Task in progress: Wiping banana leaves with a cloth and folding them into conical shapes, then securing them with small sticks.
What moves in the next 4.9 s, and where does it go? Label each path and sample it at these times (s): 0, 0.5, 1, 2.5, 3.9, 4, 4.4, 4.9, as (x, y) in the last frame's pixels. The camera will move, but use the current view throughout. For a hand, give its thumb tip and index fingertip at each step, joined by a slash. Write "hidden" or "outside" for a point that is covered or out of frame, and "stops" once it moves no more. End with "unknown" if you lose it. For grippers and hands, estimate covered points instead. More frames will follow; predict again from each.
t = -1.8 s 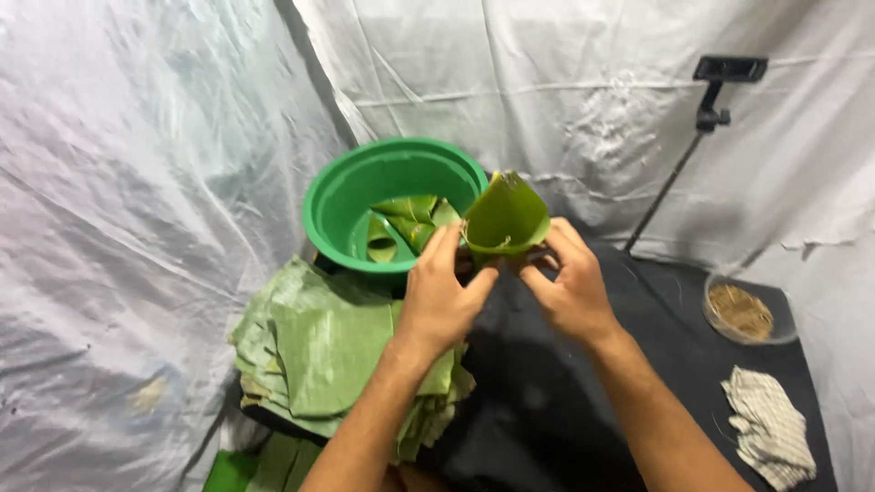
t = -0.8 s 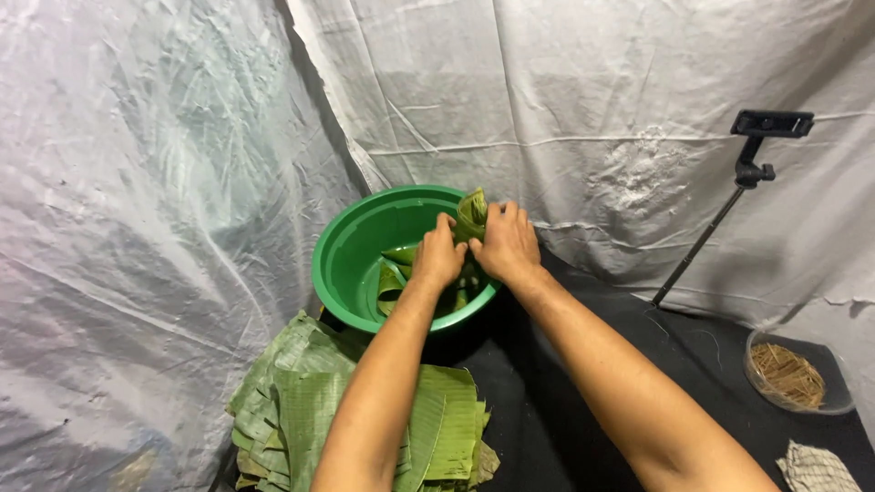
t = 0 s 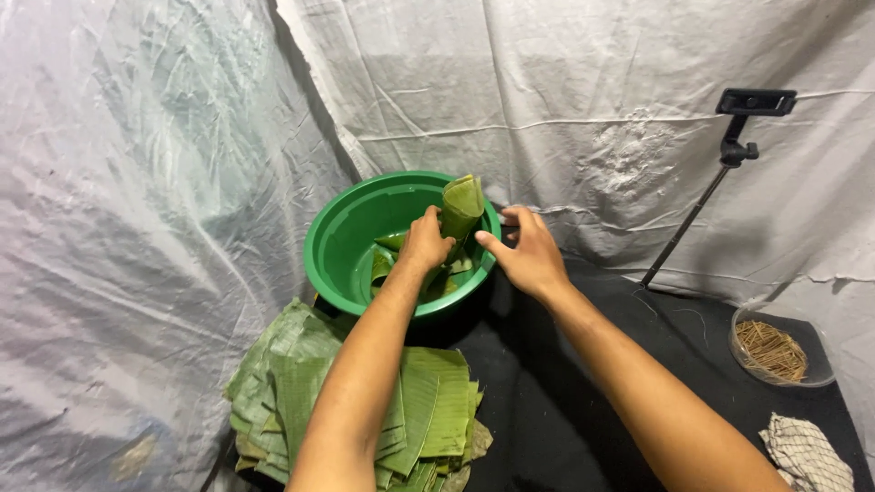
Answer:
square banana leaf piece: (301, 403) (301, 403) (335, 431) (695, 451) (706, 446) (684, 445) (653, 440) (657, 445)
white checkered cloth: (809, 455) (809, 455) (809, 455) (809, 455) (575, 353) (590, 355) (656, 366) (648, 329)
left hand: (450, 242)/(437, 216) (370, 268)/(366, 255) (292, 393)/(271, 376) (590, 411)/(584, 391) (587, 434)/(573, 386) stops
right hand: (478, 236)/(504, 216) (458, 324)/(455, 328) (396, 385)/(407, 372) (769, 454)/(765, 434) (604, 402)/(588, 373) (618, 407)/(601, 374) (680, 426)/(664, 389) (685, 396)/(670, 356)

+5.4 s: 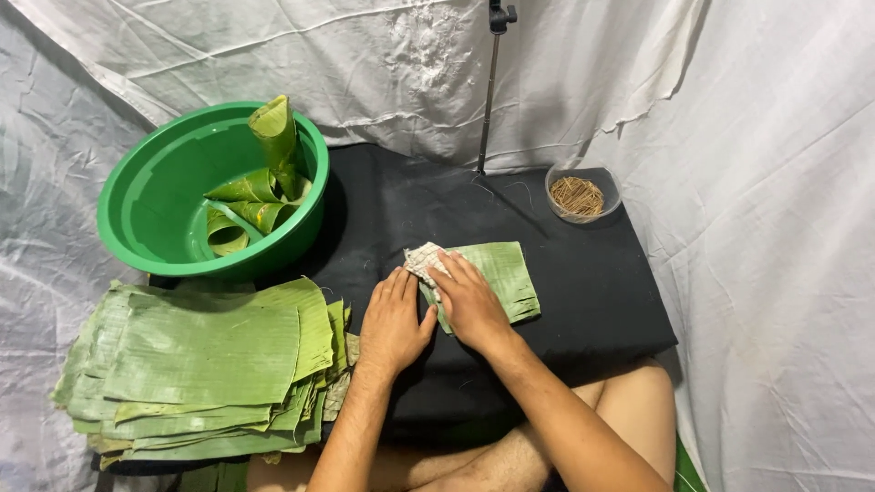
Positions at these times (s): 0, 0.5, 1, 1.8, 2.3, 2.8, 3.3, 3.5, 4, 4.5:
square banana leaf piece: (489, 282) (460, 290) (471, 289) (489, 280) (462, 289) (476, 288) (487, 278) (486, 278) (466, 287) (481, 284)
white checkered cloth: (427, 262) (485, 256) (516, 253) (427, 272) (498, 270) (549, 242) (429, 291) (441, 287) (504, 277) (553, 238)
left hand: (434, 310)/(412, 276) (436, 310)/(412, 274) (436, 310)/(413, 275) (433, 315)/(412, 284) (434, 314)/(412, 274) (439, 320)/(413, 274) (446, 326)/(412, 278) (446, 327)/(413, 274) (448, 328)/(414, 275) (443, 318)/(434, 277)
right hand: (441, 291)/(428, 270) (496, 285)/(485, 263) (537, 279)/(517, 263) (440, 303)/(426, 282) (507, 297)/(498, 276) (557, 260)/(547, 238) (446, 312)/(422, 294) (464, 313)/(441, 292) (523, 304)/(505, 279) (569, 264)/(555, 235)

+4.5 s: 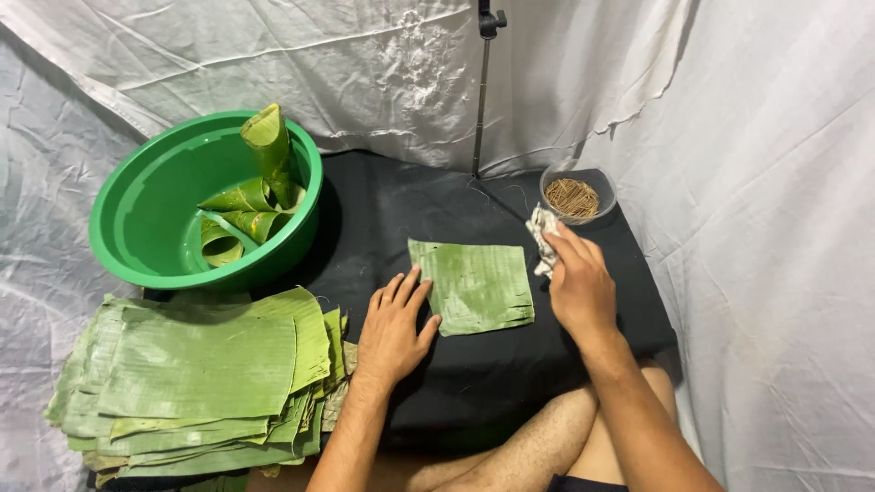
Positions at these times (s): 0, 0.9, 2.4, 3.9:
square banana leaf piece: (474, 286) (456, 283) (461, 279) (469, 278)
white checkered cloth: (544, 238) (485, 283) (477, 294) (471, 308)
right hand: (561, 264)/(546, 235) (504, 312)/(485, 288) (496, 324)/(477, 299) (490, 338)/(470, 312)

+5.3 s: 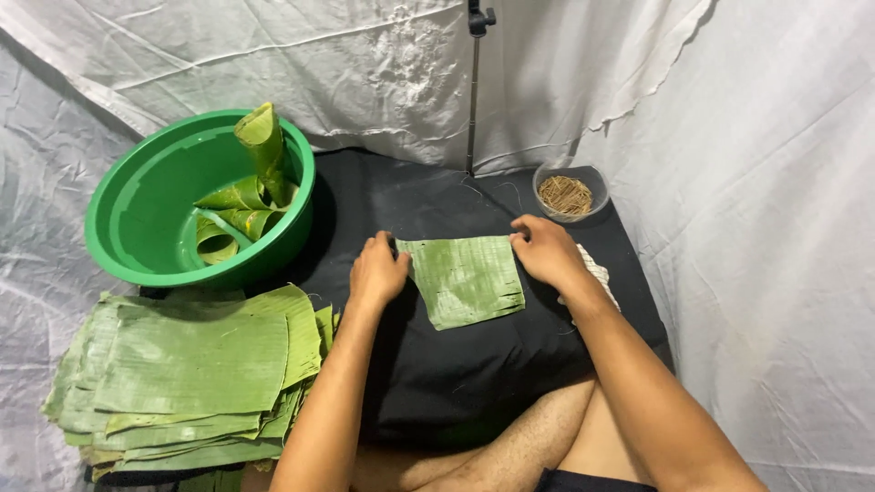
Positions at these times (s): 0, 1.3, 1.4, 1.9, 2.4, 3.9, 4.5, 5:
white checkered cloth: (597, 277) (597, 277) (569, 273) (567, 250) (412, 255) (421, 271) (508, 249) (404, 286)
left hand: (404, 258)/(389, 240) (411, 339)/(418, 336) (407, 319)/(415, 310) (415, 321)/(419, 300) (412, 322)/(416, 303) (412, 323)/(412, 308) (412, 326)/(412, 311) (407, 342)/(404, 323)
right hand: (516, 238)/(511, 230) (549, 297)/(536, 280) (562, 294)/(559, 266) (578, 258)/(566, 244) (418, 283)/(412, 266) (443, 299)/(424, 280) (529, 271)/(511, 256) (429, 315)/(410, 294)

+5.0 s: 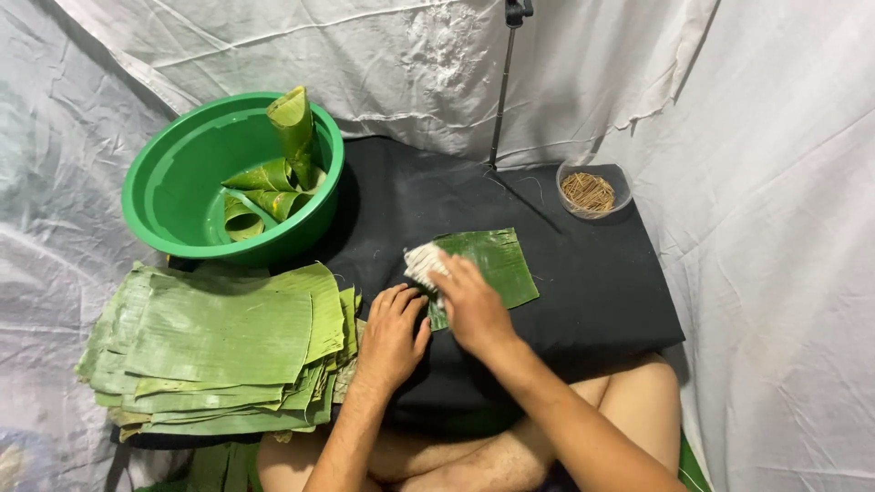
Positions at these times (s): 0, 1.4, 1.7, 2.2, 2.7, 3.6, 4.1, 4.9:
square banana leaf piece: (489, 272) (484, 268) (486, 269) (472, 276) stops
white checkered cloth: (425, 264) (414, 278) (443, 278) (522, 257) (455, 259) (513, 263) (481, 254) (505, 283)
right hand: (447, 294)/(430, 273) (432, 310)/(415, 287) (460, 307)/(446, 286) (535, 285)/(523, 265) (476, 293)/(457, 268) (528, 291)/(515, 268) (506, 284)/(482, 262) (522, 316)/(505, 290)

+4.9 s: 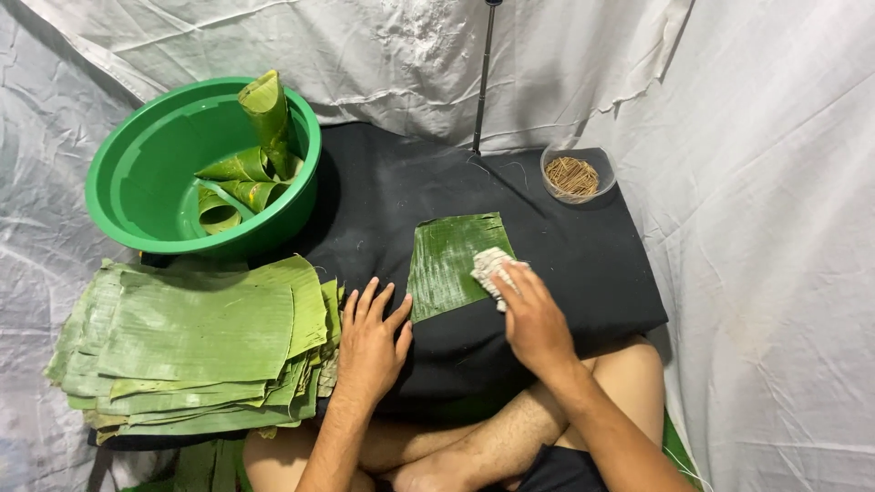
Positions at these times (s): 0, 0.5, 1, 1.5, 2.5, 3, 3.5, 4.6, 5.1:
square banana leaf piece: (455, 265) (463, 263) (468, 258) (460, 260) (457, 268) (471, 275) (459, 279) (474, 298) (473, 293)
white checkered cloth: (494, 271) (579, 239) (609, 257) stops
left hand: (407, 323)/(408, 300) (406, 327)/(405, 297) (416, 295)/(410, 268) (417, 228)/(416, 226) (428, 326)/(431, 317) (463, 240)/(463, 230) (469, 246)/(459, 240) (466, 269)/(471, 232) (480, 277)/(476, 236)
right hand: (512, 303)/(494, 277) (588, 275)/(577, 239) (564, 247)/(556, 223) (500, 216)/(495, 208) (527, 302)/(520, 294) (528, 292)/(529, 290) (517, 293)/(520, 290) (482, 246)/(483, 235) (487, 241)/(487, 238)

